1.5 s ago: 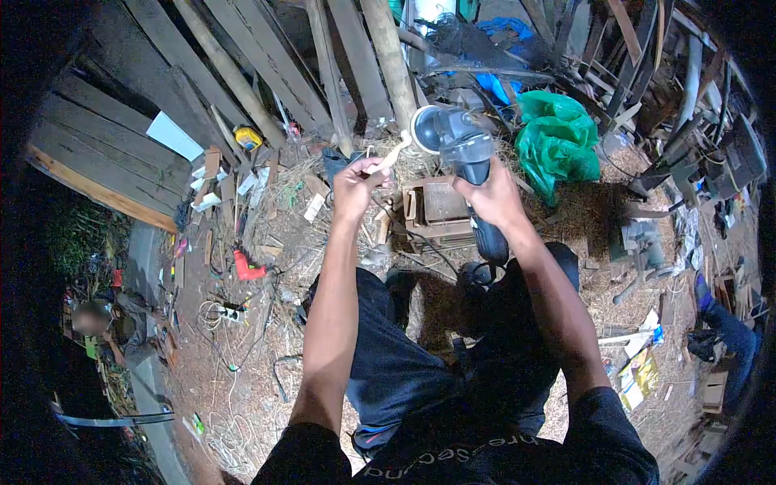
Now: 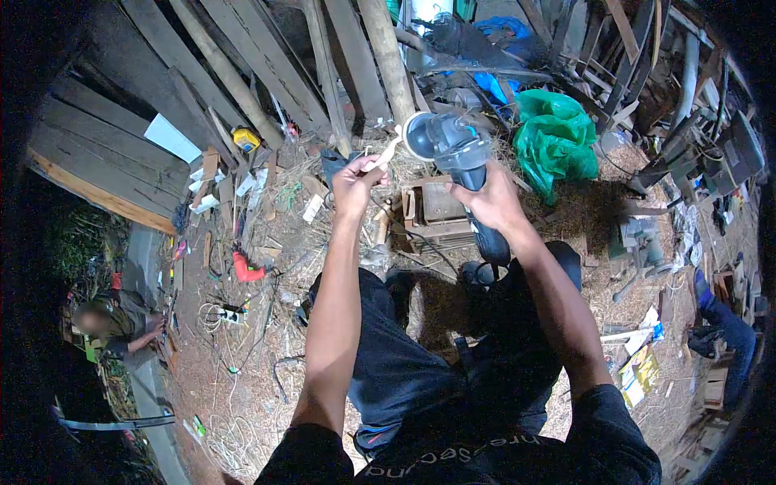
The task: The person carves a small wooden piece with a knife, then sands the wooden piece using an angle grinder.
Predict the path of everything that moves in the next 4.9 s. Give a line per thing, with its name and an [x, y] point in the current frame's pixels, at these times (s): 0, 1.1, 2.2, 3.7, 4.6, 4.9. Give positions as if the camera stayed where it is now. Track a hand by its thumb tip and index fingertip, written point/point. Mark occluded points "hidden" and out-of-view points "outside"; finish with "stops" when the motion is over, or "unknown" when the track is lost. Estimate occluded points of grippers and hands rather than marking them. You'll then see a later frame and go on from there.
left hand: [382, 167]/[381, 157] [382, 156]/[382, 150] [377, 162]/[377, 151] [356, 152]/[376, 171] [380, 163]/[385, 175] [381, 166]/[383, 172]

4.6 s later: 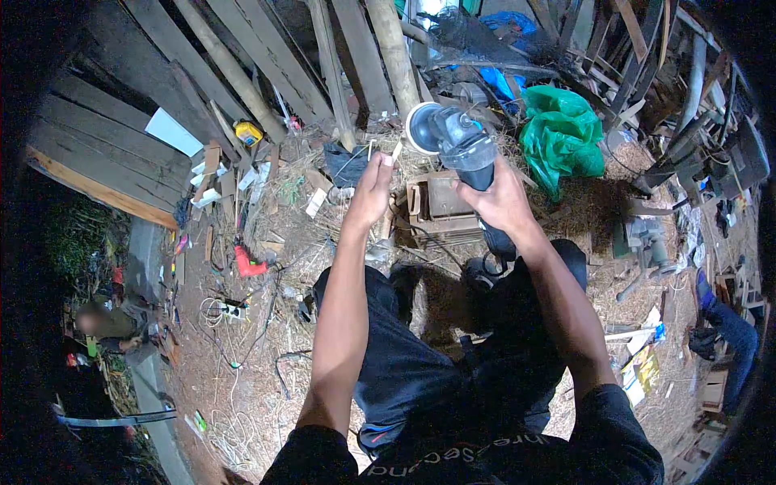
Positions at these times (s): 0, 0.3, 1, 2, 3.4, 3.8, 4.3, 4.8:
black and gray angle grinder: [470, 158] [484, 157] [494, 158] [465, 173] [462, 176] [455, 166] stops
small carved hook-shaped wooden piece: [396, 153] [399, 154] [366, 153] [371, 159] [358, 158] [379, 152] [380, 158] [385, 161]
left hand: [387, 158]/[392, 170] [388, 161]/[389, 167] [352, 153]/[373, 165] [357, 157]/[370, 178] [341, 158]/[351, 179] [372, 157]/[383, 162] [377, 160]/[378, 160] [381, 162]/[380, 161]
right hand: [458, 184]/[477, 159] [469, 178]/[481, 160] [480, 177]/[485, 165] [449, 198]/[455, 182] [449, 203]/[457, 179] [449, 196]/[470, 168] stops

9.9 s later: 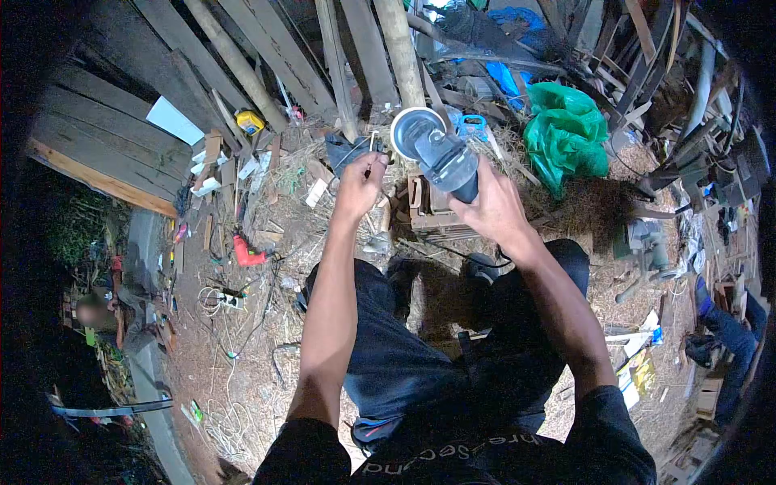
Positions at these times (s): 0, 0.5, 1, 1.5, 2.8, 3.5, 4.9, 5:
black and gray angle grinder: [451, 166] [451, 167] [446, 166] [443, 166] [453, 158] [441, 165] [466, 156] [456, 161]
small carved hook-shaped wooden piece: [389, 154] [388, 155] [379, 151] [373, 150] [374, 157] [377, 155] [381, 147] [383, 148]
left hand: [382, 159]/[384, 161] [380, 156]/[381, 163] [368, 150]/[376, 164] [360, 145]/[382, 156] [367, 156]/[370, 165] [371, 155]/[372, 160] [374, 160]/[373, 151] [377, 160]/[375, 152]

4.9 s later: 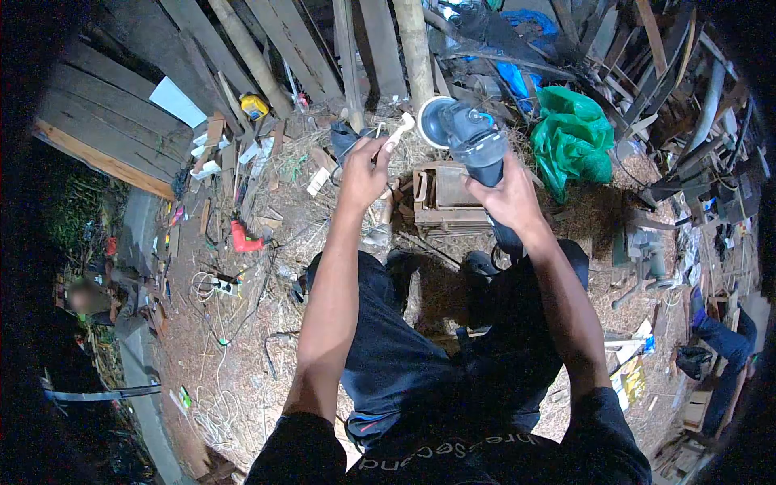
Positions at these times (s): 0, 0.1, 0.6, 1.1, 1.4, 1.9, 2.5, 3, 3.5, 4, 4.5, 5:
black and gray angle grinder: [481, 152] [472, 155] [478, 154] [473, 162] [470, 163] [468, 162] [474, 161] [473, 160] [477, 153] [482, 148] [485, 147] [478, 149]
small carved hook-shaped wooden piece: [395, 137] [397, 138] [381, 131] [379, 125] [386, 121] [393, 137] [395, 121] [398, 125] [397, 127] [402, 136] [405, 138] [407, 140]
left hand: [387, 149]/[386, 140] [390, 149]/[388, 141] [381, 146]/[376, 147] [373, 140]/[375, 134] [382, 139]/[383, 132] [395, 143]/[398, 137] [393, 142]/[396, 133] [396, 144]/[398, 138] [394, 142]/[396, 135] [399, 147]/[402, 141] [397, 148]/[400, 144] [402, 152]/[405, 145]
right hand: [471, 177]/[491, 144] [464, 185]/[481, 152] [471, 182]/[488, 151] [460, 189]/[471, 161] [453, 191]/[460, 165] [449, 187]/[456, 166] [457, 184]/[463, 171] [455, 186]/[462, 171] [462, 181]/[479, 153] [470, 175]/[488, 147] [474, 173]/[496, 147] [471, 178]/[488, 149]

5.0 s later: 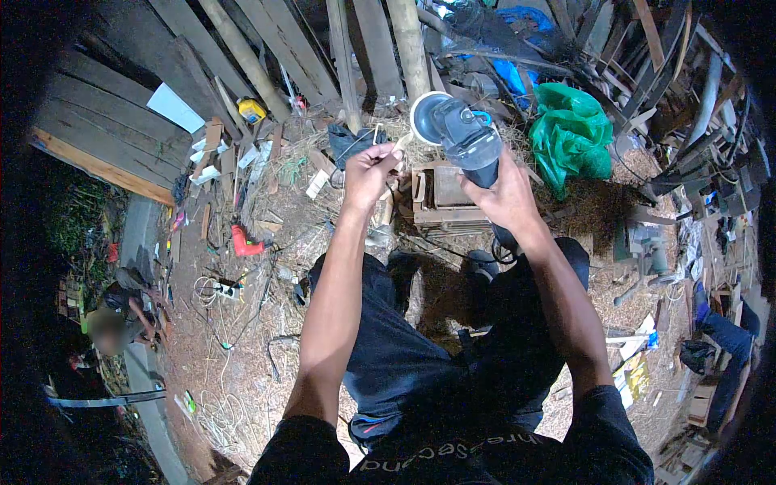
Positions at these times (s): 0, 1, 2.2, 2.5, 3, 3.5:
small carved hook-shaped wooden piece: [403, 142] [391, 136] [377, 126] [394, 134] [397, 141] [373, 128]
left hand: [398, 153]/[401, 147] [384, 152]/[384, 140] [374, 146]/[375, 137] [385, 150]/[392, 143] [383, 154]/[390, 144] [372, 148]/[378, 136]

